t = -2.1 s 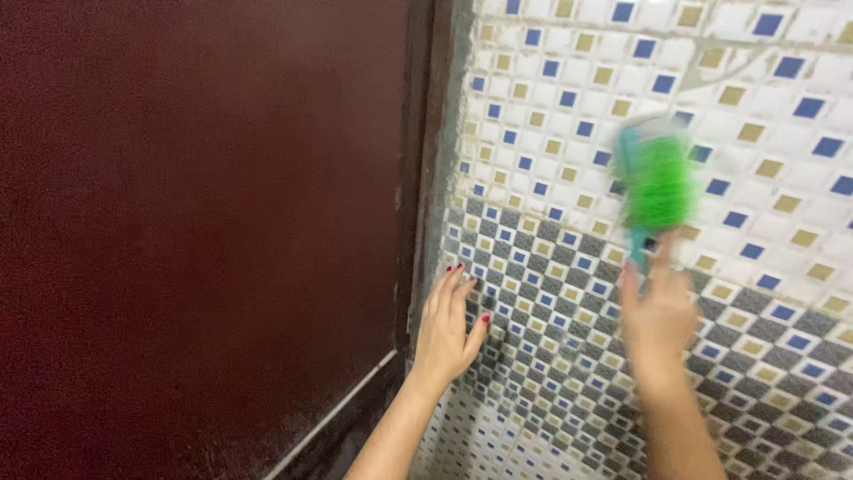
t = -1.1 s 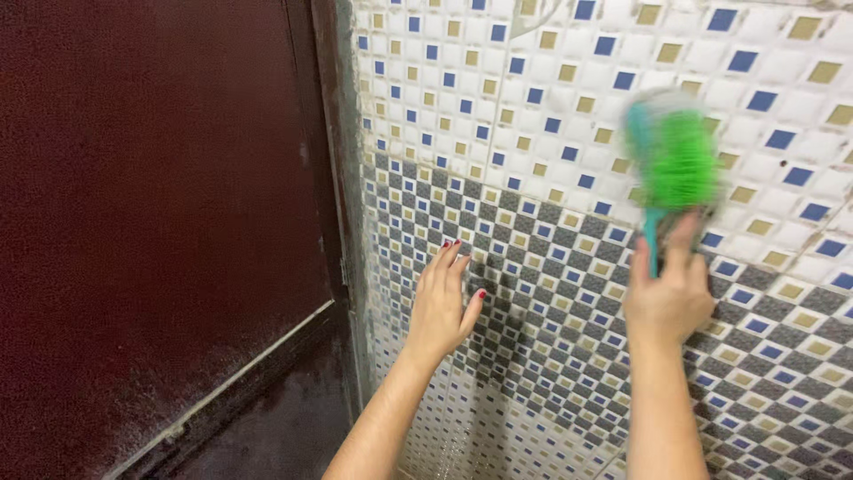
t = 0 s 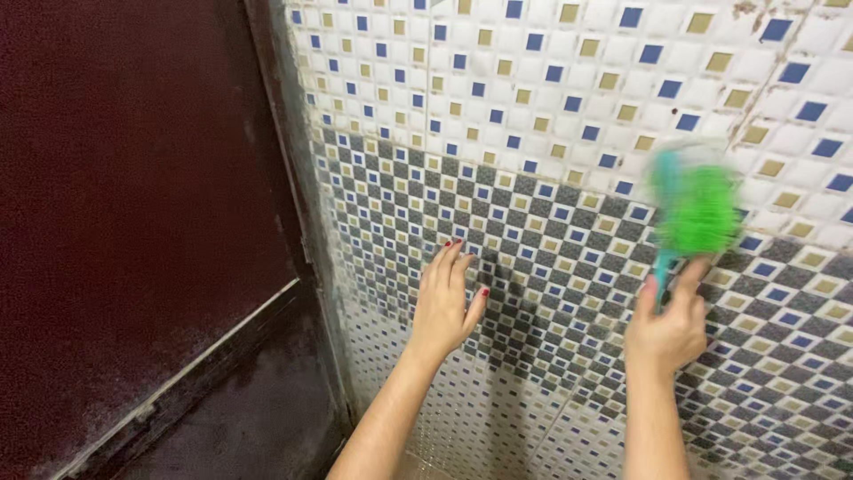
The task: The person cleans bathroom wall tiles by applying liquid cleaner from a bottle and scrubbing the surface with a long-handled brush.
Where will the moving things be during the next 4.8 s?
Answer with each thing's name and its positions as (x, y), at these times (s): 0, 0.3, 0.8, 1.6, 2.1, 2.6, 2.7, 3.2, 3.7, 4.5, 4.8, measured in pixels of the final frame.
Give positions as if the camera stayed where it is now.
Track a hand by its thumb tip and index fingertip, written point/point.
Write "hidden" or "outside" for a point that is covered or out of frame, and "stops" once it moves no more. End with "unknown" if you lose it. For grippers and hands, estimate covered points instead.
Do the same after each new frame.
teal long-handled scrub brush with green bristles: (677, 261) (543, 315) (529, 305) (654, 298) (686, 276) (663, 272) (664, 250) (653, 242) (640, 229) (486, 263) (581, 205)
left hand: (481, 289)/(467, 253) (502, 280)/(490, 236) (497, 258)/(488, 210) (506, 271)/(504, 224) (509, 278)/(505, 236) (521, 279)/(511, 231) (523, 283)/(513, 234) (505, 297)/(490, 251) (487, 287)/(465, 243) (454, 258)/(431, 210) (446, 243)/(425, 198)
right hand: (635, 287)/(679, 269) (534, 322)/(543, 289) (527, 310)/(541, 282) (615, 306)/(664, 300) (641, 283)/(694, 274) (624, 286)/(666, 261) (625, 272)/(669, 248) (617, 266)/(663, 238) (606, 252)/(649, 223) (478, 274)/(483, 233) (544, 225)/(581, 193)

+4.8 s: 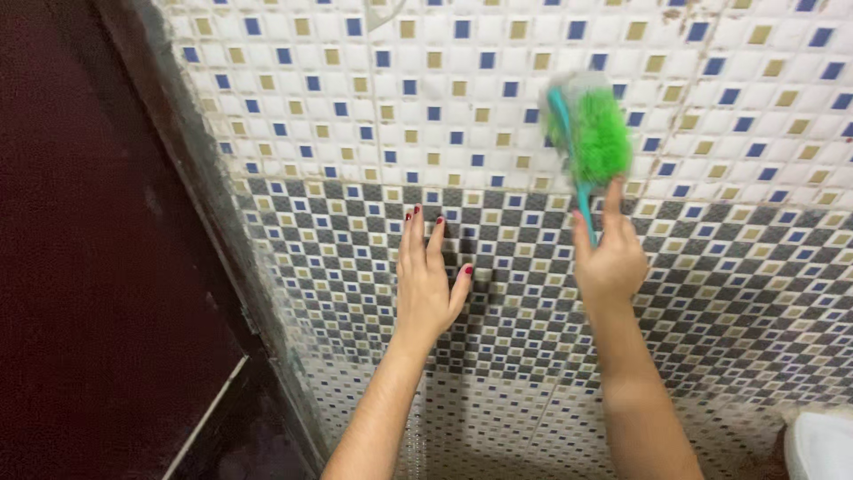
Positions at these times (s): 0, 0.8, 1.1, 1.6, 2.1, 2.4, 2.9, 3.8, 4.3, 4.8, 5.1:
teal long-handled scrub brush with green bristles: (596, 197) (473, 253) (600, 200) (616, 212) (617, 223) (532, 286) (533, 284) (553, 187) (521, 171) (474, 169) (540, 113)
left hand: (466, 266)/(437, 221) (439, 254)/(409, 209) (442, 253)/(410, 209) (462, 255)/(432, 213) (486, 268)/(457, 228) (493, 273)/(465, 232) (495, 240)/(474, 195) (432, 213)/(403, 122) (433, 201)/(411, 110) (429, 199)/(390, 113) (430, 201)/(384, 112)
right hand: (558, 224)/(595, 186) (473, 256)/(478, 220) (564, 222)/(599, 186) (583, 230)/(618, 195) (589, 252)/(615, 209) (529, 299)/(529, 259) (528, 285)/(542, 248) (537, 217)/(572, 181) (523, 191)/(560, 155) (482, 171)/(505, 122) (518, 148)/(549, 98)

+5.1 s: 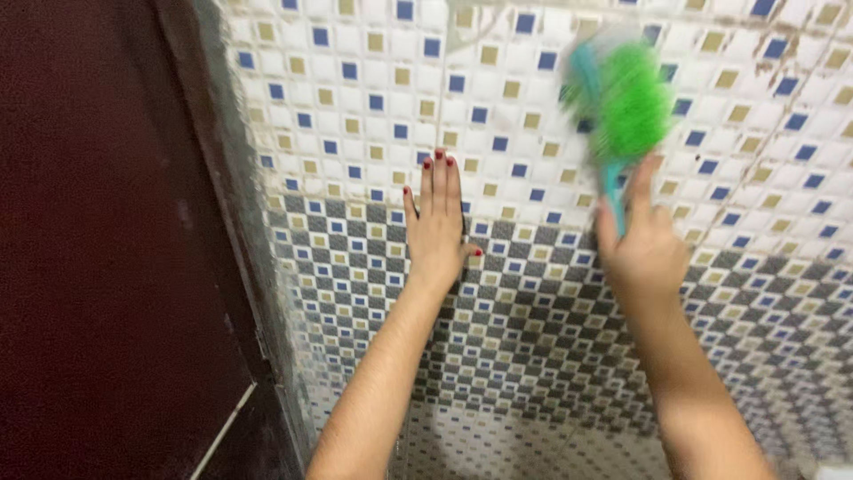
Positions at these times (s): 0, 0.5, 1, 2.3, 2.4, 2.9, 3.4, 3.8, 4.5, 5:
teal long-handled scrub brush with green bristles: (622, 176) (560, 153) (561, 178) (586, 225) (600, 212) (583, 131) (529, 90) (456, 104) (376, 217) (371, 205)
left hand: (480, 253)/(446, 160) (479, 244)/(442, 151) (485, 242)/(450, 156) (483, 239)/(444, 146) (480, 242)/(442, 150) (473, 247)/(434, 155) (480, 250)/(372, 220) (474, 253)/(362, 226) (468, 231)/(389, 205) (491, 249)/(387, 216)
right hand: (592, 209)/(637, 162) (547, 180)/(562, 112) (549, 188)/(553, 121) (577, 233)/(579, 176) (590, 230)/(592, 173) (555, 173)/(566, 103) (512, 141)/(518, 67) (445, 159)/(432, 88) (372, 219)/(330, 172) (380, 202)/(334, 162)

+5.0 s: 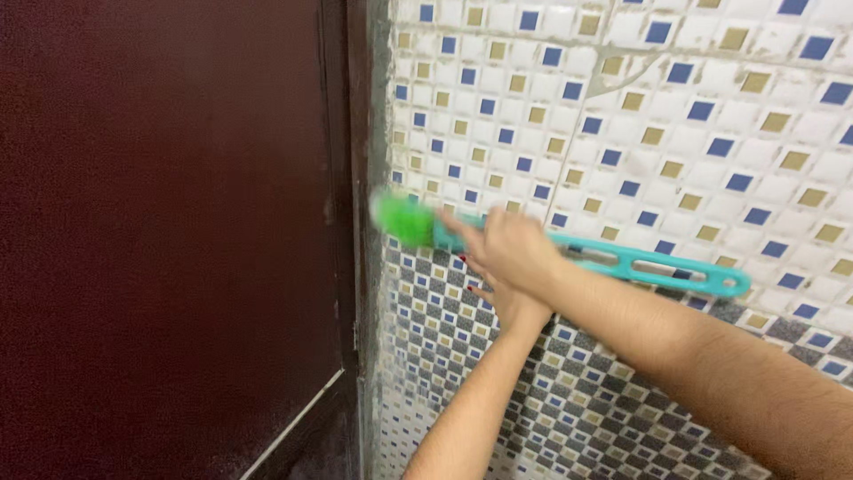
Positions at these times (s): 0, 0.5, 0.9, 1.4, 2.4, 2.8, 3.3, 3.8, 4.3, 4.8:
teal long-handled scrub brush with green bristles: (469, 233) (524, 220) (580, 131) (646, 133) (664, 182) (724, 142) (705, 144) (660, 145) (609, 131) (516, 154)
left hand: (576, 294)/(474, 247) (573, 300)/(473, 251) (563, 298)/(460, 252) (559, 296)/(459, 244) (550, 291)/(447, 244) (553, 295)/(448, 250) (550, 296)/(447, 250) (548, 300)/(447, 249) (543, 300)/(443, 247) (537, 299)/(437, 249)
right hand: (476, 233)/(444, 190) (522, 241)/(503, 191) (563, 180)/(575, 108) (618, 193)/(629, 123) (636, 225)/(647, 153) (675, 200)/(709, 129) (669, 191)/(710, 117) (627, 201)/(648, 127) (592, 177)/(608, 104) (512, 198)/(506, 136)

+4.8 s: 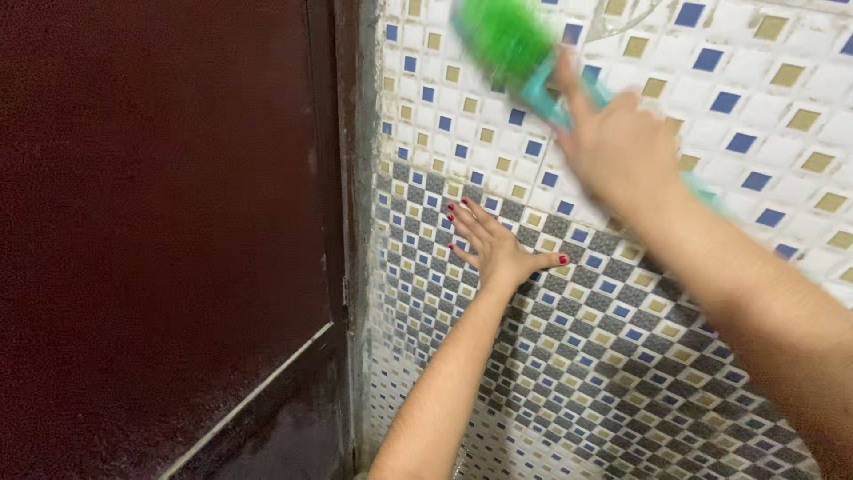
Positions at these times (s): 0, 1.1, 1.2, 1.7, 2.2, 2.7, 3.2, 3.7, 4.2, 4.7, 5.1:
teal long-handled scrub brush with green bristles: (560, 96) (453, 177) (454, 219) (524, 199) (607, 222) (636, 241) (634, 226) (678, 237) (676, 256) (740, 336) (735, 362)
left hand: (563, 259)/(460, 203) (555, 244)/(470, 199) (544, 231)/(483, 195) (557, 261)/(470, 199) (556, 262)/(455, 200) (552, 262)/(452, 198) (550, 259)/(449, 198) (560, 261)/(458, 202) (511, 248)/(459, 210) (566, 270)/(571, 246) (566, 306)/(564, 284)
right hand: (549, 149)/(550, 74) (458, 189)/(429, 141) (453, 223)/(424, 178) (528, 214)/(502, 157) (603, 232)/(593, 168) (630, 267)/(622, 197) (625, 244)/(632, 169) (658, 264)/(668, 190) (650, 270)/(706, 225) (702, 340)/(761, 330) (711, 376)/(750, 360)

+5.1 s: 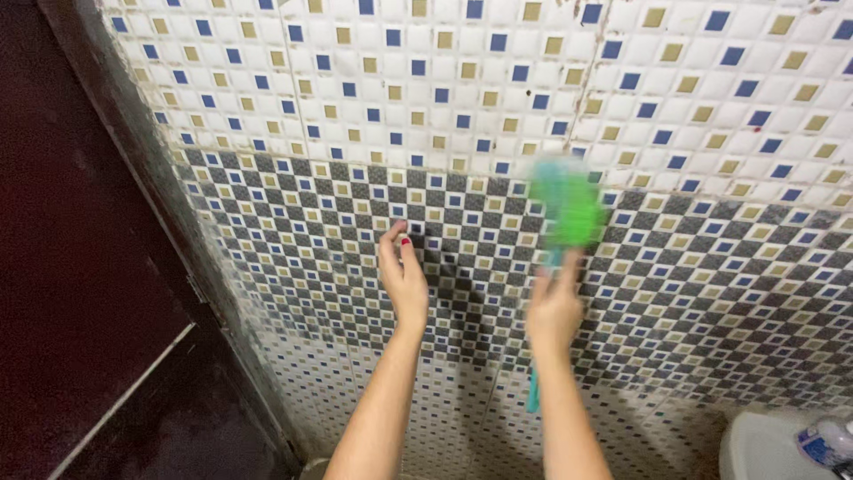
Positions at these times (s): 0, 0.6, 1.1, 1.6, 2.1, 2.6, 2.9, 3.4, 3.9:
teal long-handled scrub brush with green bristles: (560, 256) (591, 297) (551, 248) (481, 216) (448, 223) (457, 200) (465, 201) (441, 233) (453, 258)
left hand: (404, 242)/(402, 224) (496, 266)/(495, 259) (484, 299)/(497, 319) (459, 282)/(466, 285) (432, 268)/(418, 232) (451, 236)/(417, 220) (456, 229)/(427, 207) (434, 255)/(404, 237) (445, 280)/(418, 264)
right hand: (542, 273)/(572, 252) (591, 296)/(599, 289) (535, 233)/(561, 224) (429, 210)/(473, 200) (458, 220)/(485, 205) (523, 218)/(586, 150) (521, 241)/(558, 156) (502, 245)/(536, 163) (511, 244)/(573, 156)

